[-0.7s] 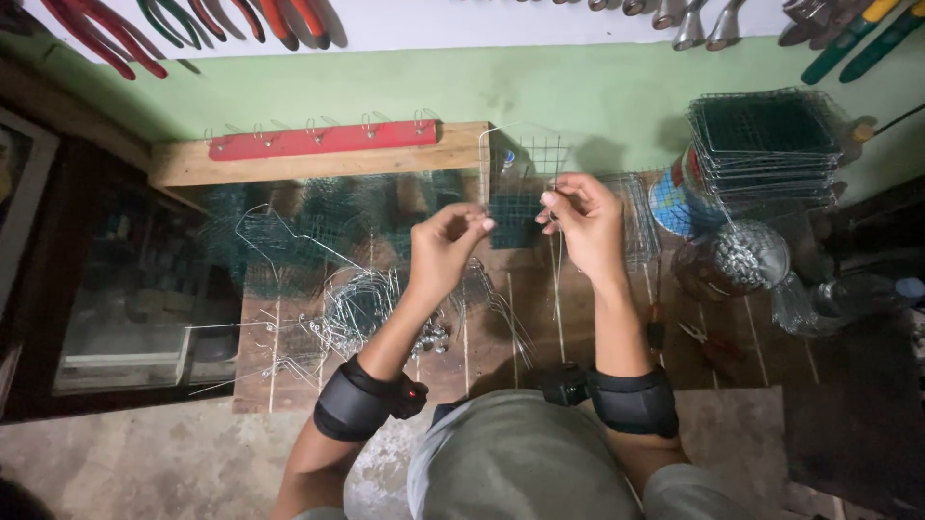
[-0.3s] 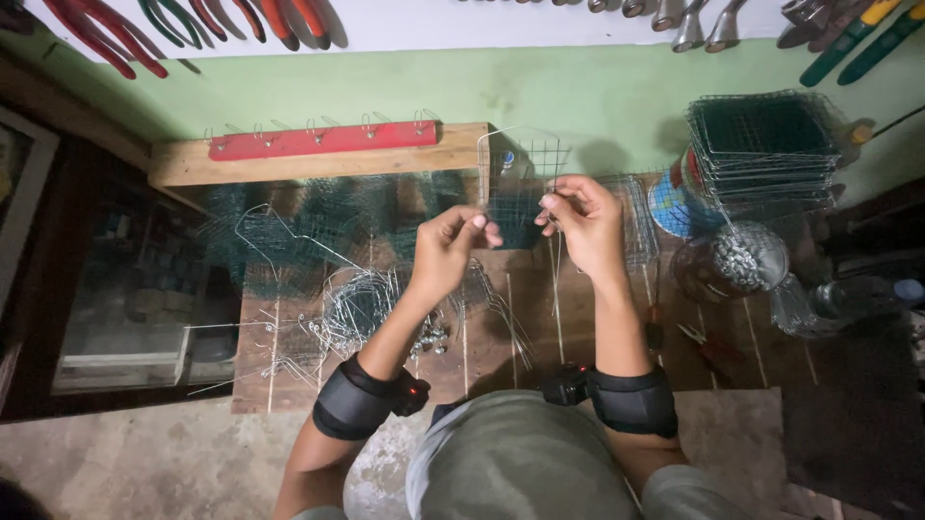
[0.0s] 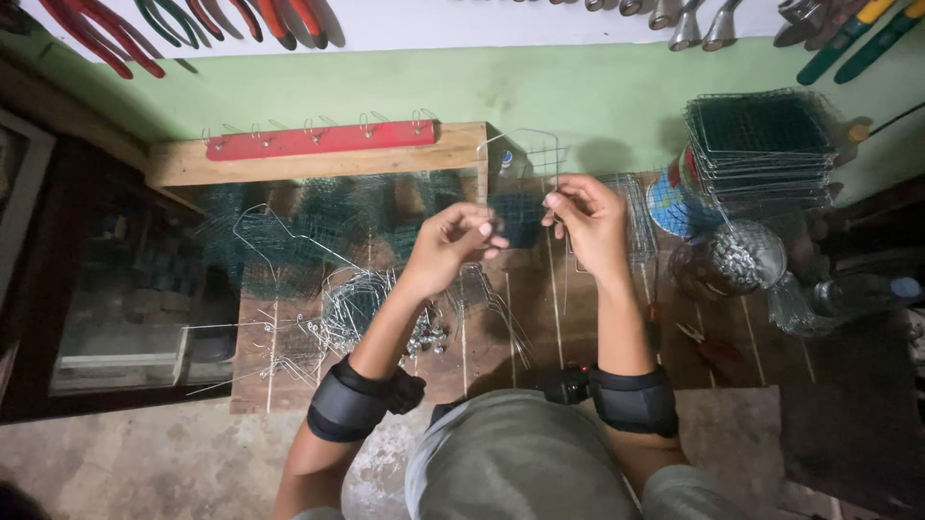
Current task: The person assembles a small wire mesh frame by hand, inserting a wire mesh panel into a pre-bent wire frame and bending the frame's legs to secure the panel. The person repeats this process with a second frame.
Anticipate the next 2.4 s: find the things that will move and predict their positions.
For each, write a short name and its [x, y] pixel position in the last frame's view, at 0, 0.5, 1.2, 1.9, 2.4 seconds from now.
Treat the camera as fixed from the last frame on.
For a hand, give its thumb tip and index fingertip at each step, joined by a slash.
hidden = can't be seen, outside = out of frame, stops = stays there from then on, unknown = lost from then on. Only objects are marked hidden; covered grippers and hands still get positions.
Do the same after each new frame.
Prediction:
left hand: [485, 226]/[492, 215] [486, 210]/[489, 187] [486, 212]/[492, 193] stops

